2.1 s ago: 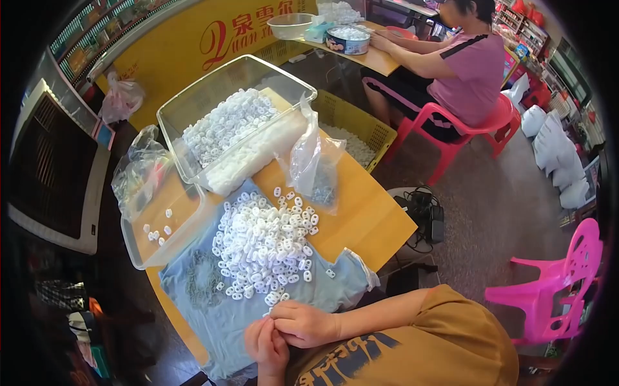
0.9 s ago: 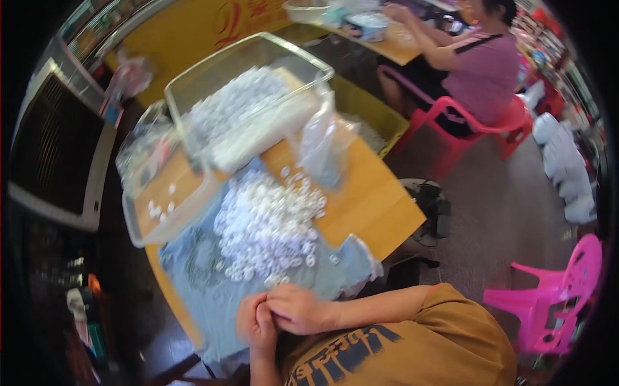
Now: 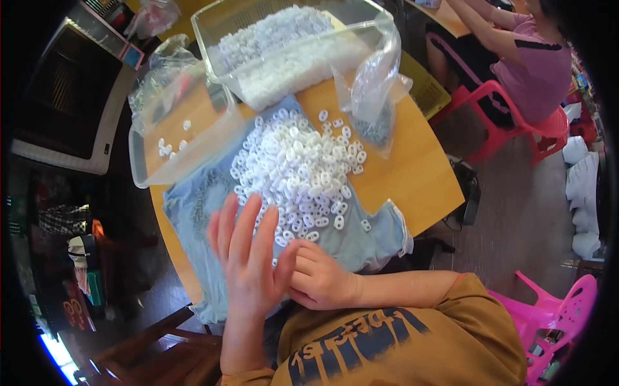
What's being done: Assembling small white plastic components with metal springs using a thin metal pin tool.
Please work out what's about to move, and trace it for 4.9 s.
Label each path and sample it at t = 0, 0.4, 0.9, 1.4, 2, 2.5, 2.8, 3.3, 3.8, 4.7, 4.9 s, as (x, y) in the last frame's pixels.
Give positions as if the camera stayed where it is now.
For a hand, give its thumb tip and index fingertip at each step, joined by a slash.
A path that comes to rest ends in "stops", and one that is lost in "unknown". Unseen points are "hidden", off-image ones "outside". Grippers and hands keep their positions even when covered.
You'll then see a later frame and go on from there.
white two-hole plastic insert: (366, 225) (366, 225) (366, 225) (366, 225) (365, 231) (365, 237) (326, 263) (232, 281) (244, 276) (223, 272) (221, 273)
left hand: (291, 246)/(270, 215) (304, 221)/(298, 189) (329, 226)/(319, 188) (332, 230)/(332, 216) (362, 232)/(361, 215) (359, 247)/(360, 239) (324, 269)/(321, 262) (231, 285)/(226, 281) (241, 282)/(234, 279) (220, 278)/(217, 274) (217, 276)/(213, 273)
right hand: (289, 286)/(282, 278) (311, 292)/(305, 284) (366, 226)/(365, 214) (374, 222)/(372, 209) (380, 219)/(379, 211) (377, 234)/(377, 222) (336, 265)/(327, 257) (240, 219)/(228, 213) (230, 209)/(227, 207) (223, 218)/(225, 215) (219, 230)/(219, 227)

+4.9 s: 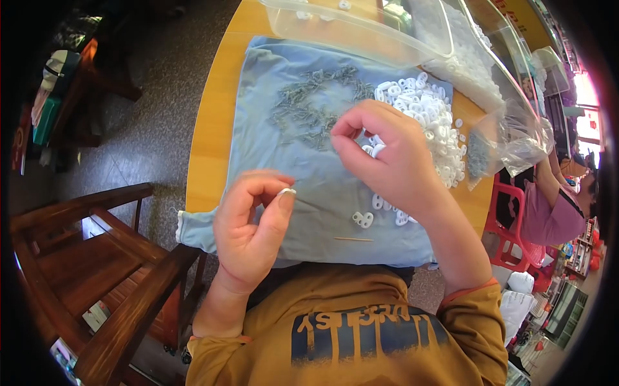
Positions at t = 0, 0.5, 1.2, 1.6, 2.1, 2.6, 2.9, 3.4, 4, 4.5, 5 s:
white two-hole plastic insert: (287, 191) hidden hidden hidden hidden hidden hidden hidden (350, 268) (376, 305) (377, 291)
small metal spring: (331, 135) (332, 181) (323, 175) (327, 165) (326, 163) (322, 169) (314, 167) (314, 178) (370, 263) (375, 296) (379, 288)
left hand: (288, 195)/(283, 187) (322, 190)/(323, 172) (317, 184)/(314, 174) (317, 170)/(319, 161) (315, 169)/(319, 164) (311, 174)/(309, 171) (305, 171)/(303, 169) (299, 178)/(298, 173) (339, 269)/(357, 240) (361, 302)/(366, 286) (362, 291)/(365, 277)
right hand: (343, 140)/(347, 137) (347, 182)/(349, 182) (338, 181)/(342, 174) (339, 173)/(347, 164) (336, 168)/(342, 161) (336, 174)/(337, 167) (333, 169)/(336, 162) (328, 191)/(330, 179) (383, 265)/(369, 260) (388, 299)/(376, 296) (391, 291)/(379, 288)

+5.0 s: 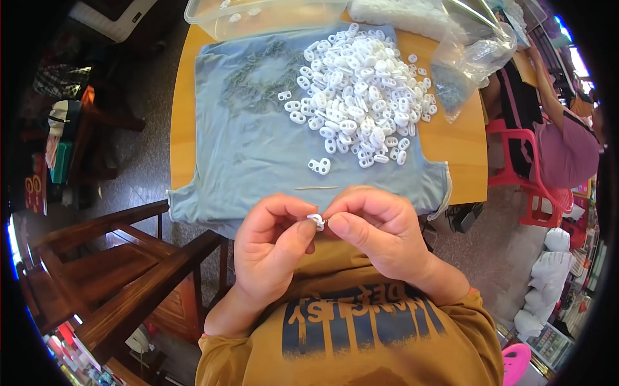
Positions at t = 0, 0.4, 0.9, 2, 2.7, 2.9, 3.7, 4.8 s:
white two-hole plastic insert: (316, 221) (315, 215) (316, 204) (288, 190) (282, 185) (288, 183) (294, 191) (299, 191)
small metal spring: (325, 222) (322, 217) (324, 208) (297, 188) (290, 184) (296, 182) (302, 190) (306, 191)
white oval plastic shell: (324, 166) (324, 166) (324, 166) (324, 166) (326, 172) (331, 155) (312, 191) (315, 193)
left hand: (307, 228)/(306, 210) (307, 220)/(304, 202) (310, 211)/(308, 194) (281, 193)/(281, 180) (274, 186)/(273, 173) (281, 185)/(280, 173) (282, 195)/(282, 178) (286, 197)/(289, 176)
right hand: (338, 223)/(328, 223) (333, 218)/(326, 215) (332, 211)/(328, 206) (342, 177)/(342, 165) (338, 179)/(335, 171) (339, 164)/(334, 147) (318, 199)/(302, 181) (331, 188)/(314, 180)

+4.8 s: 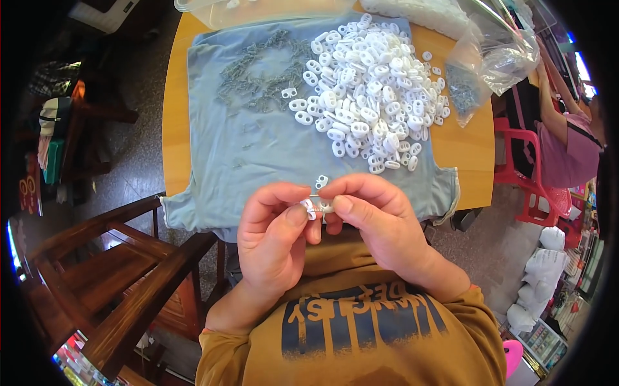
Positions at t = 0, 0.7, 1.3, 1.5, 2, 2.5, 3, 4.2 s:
white two-hole plastic insert: (309, 207) (317, 208) (315, 206) (314, 206) (316, 200) (319, 204) (330, 212) (345, 228)
white oval plastic shell: (326, 207) (337, 196) (329, 199) (323, 201) (324, 196) (326, 197) (336, 204) (343, 216)
left hand: (295, 213)/(298, 191) (314, 218)/(307, 200) (312, 214)/(302, 200) (314, 215)/(303, 200) (311, 208)/(304, 194) (312, 213)/(308, 191) (323, 221)/(318, 180) (334, 243)/(329, 194)
right hand: (343, 202)/(323, 192) (355, 206)/(339, 184) (342, 213)/(335, 195) (335, 216)/(332, 198) (334, 212)/(331, 195) (335, 210)/(334, 192) (346, 212)/(341, 196) (348, 243)/(342, 208)

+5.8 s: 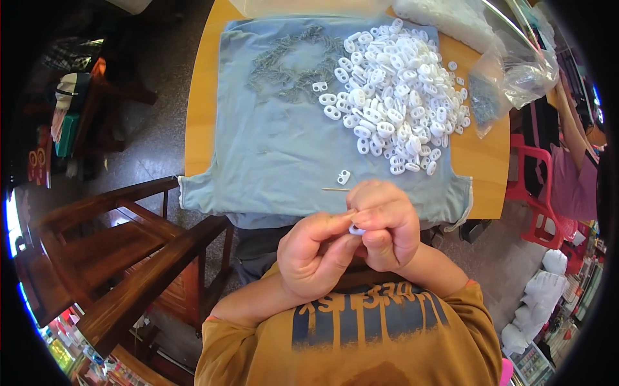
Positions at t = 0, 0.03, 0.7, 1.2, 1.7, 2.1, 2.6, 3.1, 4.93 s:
white oval plastic shell: (357, 230) (356, 230) (347, 185) hidden hidden hidden hidden hidden hidden
left hand: (353, 241)/(349, 215) (353, 242)/(349, 215) (331, 181)/(336, 167) unknown
right hand: (367, 243)/(358, 220) (366, 243)/(358, 220) (356, 203)/(363, 171) (344, 227)/(340, 218) (310, 258)/(305, 253) (295, 285)/(292, 279) (296, 298)/(294, 292) (293, 291)/(289, 283) (304, 263)/(289, 253)

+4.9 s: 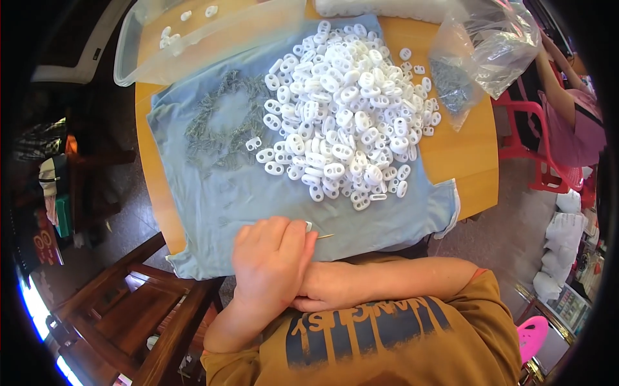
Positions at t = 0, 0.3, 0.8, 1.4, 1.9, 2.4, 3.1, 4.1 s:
white two-hole plastic insert: (309, 227) (292, 232) (264, 239) (226, 249) (241, 259) (250, 230) (220, 201) (224, 211)
left hand: (305, 238)/(300, 231) (299, 239)/(298, 235) (292, 237)/(293, 233) (215, 252)/(214, 233) (235, 253)/(231, 237) (252, 239)/(243, 225) (214, 202)/(217, 195) (222, 214)/(223, 203)
right hand: (293, 307)/(279, 299) (294, 305)/(283, 298) (304, 308)/(296, 301) (271, 251)/(247, 238) (261, 250)/(235, 248) (266, 233)/(261, 226) (259, 121)/(257, 118) (253, 168)/(247, 163)

